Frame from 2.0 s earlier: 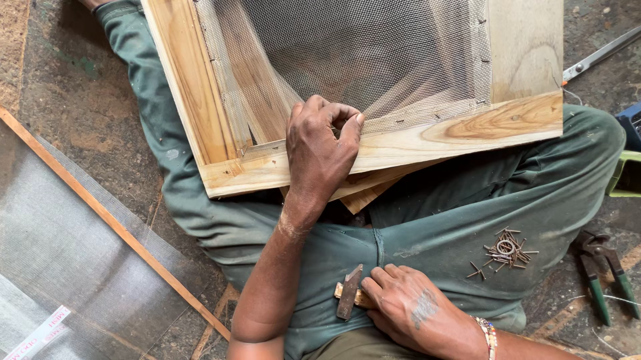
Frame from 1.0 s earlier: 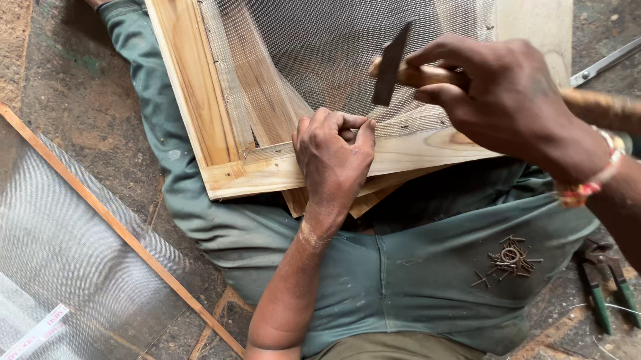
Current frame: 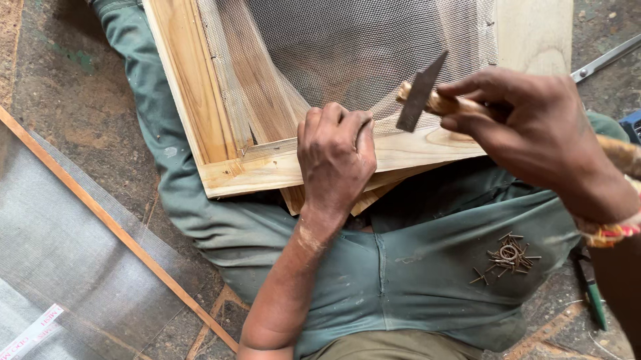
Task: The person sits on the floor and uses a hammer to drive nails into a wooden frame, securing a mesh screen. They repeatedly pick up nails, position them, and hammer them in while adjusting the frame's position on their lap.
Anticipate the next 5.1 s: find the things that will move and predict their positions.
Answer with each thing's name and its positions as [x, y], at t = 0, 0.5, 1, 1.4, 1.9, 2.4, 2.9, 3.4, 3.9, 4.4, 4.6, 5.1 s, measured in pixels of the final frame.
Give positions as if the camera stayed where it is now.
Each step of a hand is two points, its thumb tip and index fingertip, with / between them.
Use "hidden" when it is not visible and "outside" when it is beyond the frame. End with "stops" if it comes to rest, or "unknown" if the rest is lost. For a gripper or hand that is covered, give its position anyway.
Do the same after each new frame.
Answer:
hammer with wooden handle: [521, 125] [523, 171] [464, 176] [464, 182] [473, 209] [431, 238] [420, 219] [420, 214] [431, 190] [469, 162] [467, 185] [427, 216]
wooden frame with mesh screen: [361, 46] [361, 46] [361, 46] [361, 46] [361, 46] [361, 46] [351, 31] [352, 30] [348, 27] [352, 30] [352, 27] [354, 25]
left hand: [371, 121]/[366, 116] [371, 127]/[364, 124] [365, 123]/[359, 122] [366, 123]/[361, 122] [370, 130]/[364, 117] [313, 147]/[306, 126] [206, 113]/[177, 107] [208, 112]/[185, 107] [210, 113]/[187, 109] [210, 110]/[187, 106] stops
right hand: [448, 121]/[447, 96] [454, 146]/[458, 114] [406, 136]/[409, 120] [408, 135]/[405, 118] [428, 155]/[436, 134] [434, 246]/[440, 186] [431, 220]/[436, 162] [434, 211]/[435, 156] [452, 202]/[449, 138] [477, 175]/[463, 108] [474, 188]/[460, 127] [445, 215]/[435, 165]

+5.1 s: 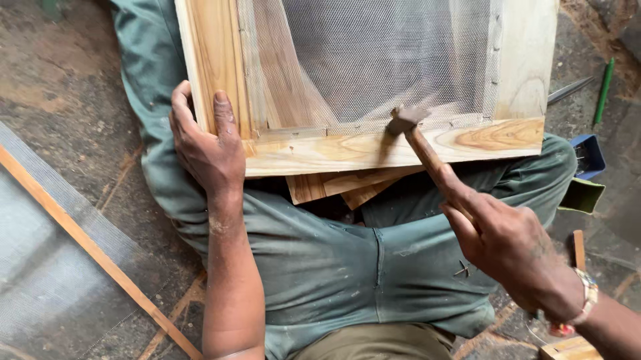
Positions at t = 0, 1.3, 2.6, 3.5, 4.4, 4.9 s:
hammer with wooden handle: [463, 205] [397, 314] [386, 296] stops
wooden frame with mesh screen: [369, 42] [368, 21] outside [389, 12] [351, 26] [369, 30]
left hand: [220, 91]/[189, 82] [223, 80]/[194, 76] outside [263, 166]/[233, 142] [247, 165]/[225, 144] [254, 154]/[225, 131]
right hand: [449, 214]/[448, 168] [398, 338]/[378, 292] [401, 146]/[444, 99] [487, 76]/[514, 42] [520, 131]/[513, 115] [490, 229]/[502, 217]

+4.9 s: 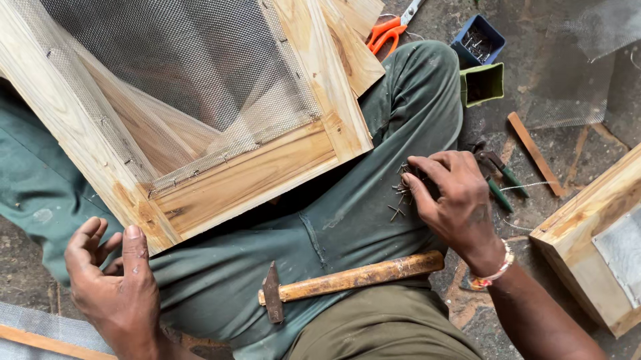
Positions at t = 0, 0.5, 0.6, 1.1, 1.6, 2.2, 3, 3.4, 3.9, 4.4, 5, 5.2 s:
wooden frame with mesh screen: [170, 60] [165, 58] [165, 60] [163, 59] [169, 65] [165, 66] [187, 78] stops
small metal nail: hidden hidden hidden hidden hidden hidden [393, 200] [378, 222] [369, 217] [375, 224] [344, 222] [310, 196]
left hand: [135, 229]/[96, 222] [133, 230]/[95, 225] [133, 230]/[95, 226] [134, 229]/[97, 225] [136, 228]/[97, 225] [137, 229]/[97, 227] [271, 227]/[258, 207] [374, 224]/[373, 214] [365, 219]/[363, 214] [368, 227]/[370, 220] [334, 216]/[335, 219] [303, 193]/[302, 194]
right hand: [409, 178]/[414, 161] [411, 189]/[412, 179] [406, 194]/[409, 182] [389, 188]/[393, 178] [405, 179]/[410, 169] [392, 188]/[398, 180] [402, 200]/[404, 185] [390, 225]/[395, 210] [393, 219]/[400, 209] [384, 229]/[394, 218] [410, 200]/[417, 198] [404, 203]/[413, 196]

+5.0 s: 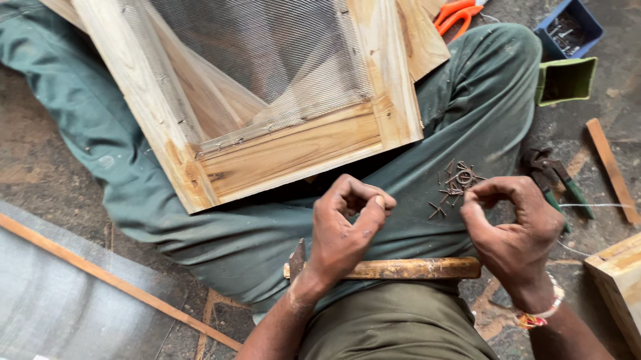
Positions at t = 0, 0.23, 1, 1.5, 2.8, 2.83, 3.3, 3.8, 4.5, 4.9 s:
hammer with wooden handle: [383, 269] [383, 269] [391, 262] [391, 260] [470, 61] [464, 55] [437, 39] [473, 66] [455, 97] [444, 111]
small metal nail: [391, 206] [359, 173] [338, 92] [338, 93] [331, 91] [331, 90] [333, 91] [337, 87] [341, 92] [338, 92]
left hand: [381, 198]/[381, 201] [352, 169]/[351, 170] [334, 94]/[333, 97] [334, 95]/[334, 95] [336, 95]/[330, 97] [336, 95]/[329, 97] [335, 93]/[327, 97] [334, 96]/[332, 81] [338, 99]/[334, 92] [335, 96]/[330, 91]
right hand: [468, 195]/[478, 194] [461, 196]/[473, 190] [366, 280]/[365, 253] [366, 287]/[367, 263] [452, 99]/[447, 53] [444, 90]/[440, 44] [429, 75]/[410, 38] [454, 96]/[448, 55] [429, 117]/[433, 76] [420, 121]/[412, 86]

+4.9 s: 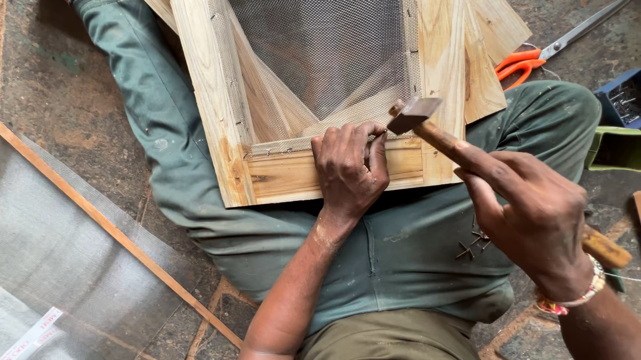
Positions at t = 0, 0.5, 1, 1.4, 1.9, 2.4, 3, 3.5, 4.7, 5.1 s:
hammer with wooden handle: [501, 180] [494, 190] [490, 186] [483, 186] [483, 175] [505, 158] [491, 177] [450, 274] [379, 299] [379, 299]
wooden frame with mesh screen: [319, 52] [319, 52] [319, 52] [319, 52] [319, 52] [319, 52] [319, 52] [297, 8] outside outside
left hand: [380, 134]/[378, 129] [383, 134]/[376, 128] [370, 139]/[368, 125] [358, 145]/[354, 133] [358, 142]/[355, 132] [357, 139]/[354, 129] [354, 136]/[352, 125] [226, 124]/[214, 118] [224, 109]/[230, 104] [223, 106]/[230, 102]
right hand: [459, 173]/[460, 142] [457, 172]/[459, 150] [463, 168]/[473, 148] [457, 168]/[459, 153] [456, 166]/[460, 142] [467, 153]/[459, 129] [470, 151]/[453, 141] [430, 259]/[418, 243] [283, 68]/outside [280, 61]/outside

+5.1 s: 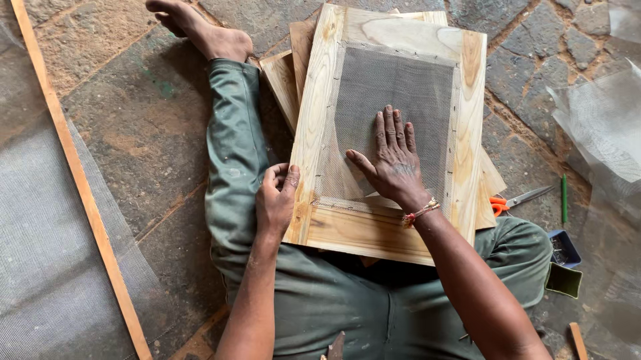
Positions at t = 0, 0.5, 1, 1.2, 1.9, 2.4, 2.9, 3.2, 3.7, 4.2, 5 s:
wooden frame with mesh screen: [389, 130] [390, 126] [392, 122] [392, 122] [387, 124] [381, 122] [393, 91] [395, 89] [393, 129] [397, 123] [395, 113]
left hand: [295, 167]/[289, 168] [298, 164]/[290, 165] [298, 161]/[291, 161] [298, 160]/[292, 160] [294, 162]/[288, 163] [300, 172]/[281, 174] [290, 63]/[258, 33] [282, 52]/[238, 12] [292, 180]/[249, 173] [379, 161]/[362, 109] [385, 170]/[374, 130]
right hand: [350, 155]/[384, 112] [363, 145]/[407, 104] [361, 148]/[406, 106] [360, 150]/[404, 107] [395, 178]/[442, 145] [433, 239]/[463, 194] [419, 224]/[449, 195] [421, 227]/[448, 194] [492, 200]/[511, 172] [490, 221]/[513, 198] [524, 276]/[530, 264]

